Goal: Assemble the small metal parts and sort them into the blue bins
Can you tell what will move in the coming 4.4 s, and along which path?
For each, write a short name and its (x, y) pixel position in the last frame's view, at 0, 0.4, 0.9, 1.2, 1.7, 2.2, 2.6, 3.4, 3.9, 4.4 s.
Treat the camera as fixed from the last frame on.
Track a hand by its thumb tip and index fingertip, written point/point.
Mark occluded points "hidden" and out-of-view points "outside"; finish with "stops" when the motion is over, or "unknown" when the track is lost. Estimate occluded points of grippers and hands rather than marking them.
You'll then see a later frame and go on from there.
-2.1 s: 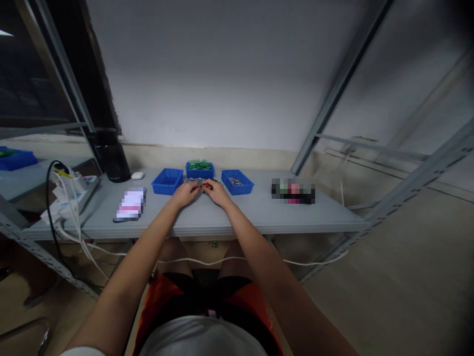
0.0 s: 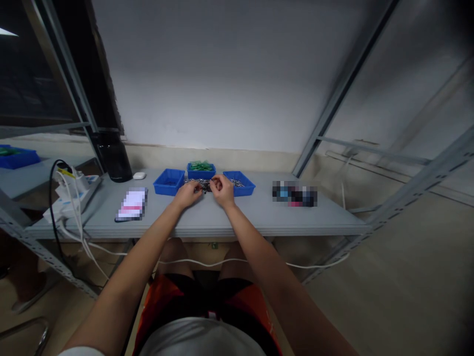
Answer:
right hand: (210, 182)/(209, 180) (206, 187)/(204, 187) (206, 187)/(206, 187) (204, 190)/(203, 191) (204, 191)/(203, 192) (204, 186)/(204, 192) (204, 189)/(203, 193) (205, 187)/(203, 187) (204, 189)/(203, 193) (204, 187)/(204, 192)

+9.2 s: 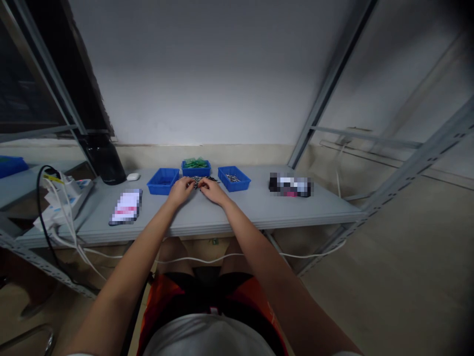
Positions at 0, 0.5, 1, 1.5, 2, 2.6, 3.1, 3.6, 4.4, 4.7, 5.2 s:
left hand: (194, 183)/(196, 184) (194, 184)/(196, 185) (194, 184)/(197, 185) (196, 186)/(198, 185) (197, 187)/(200, 186) (181, 176)/(179, 172) (197, 193)/(198, 192) (197, 193)/(199, 193) (198, 191)/(200, 189) stops

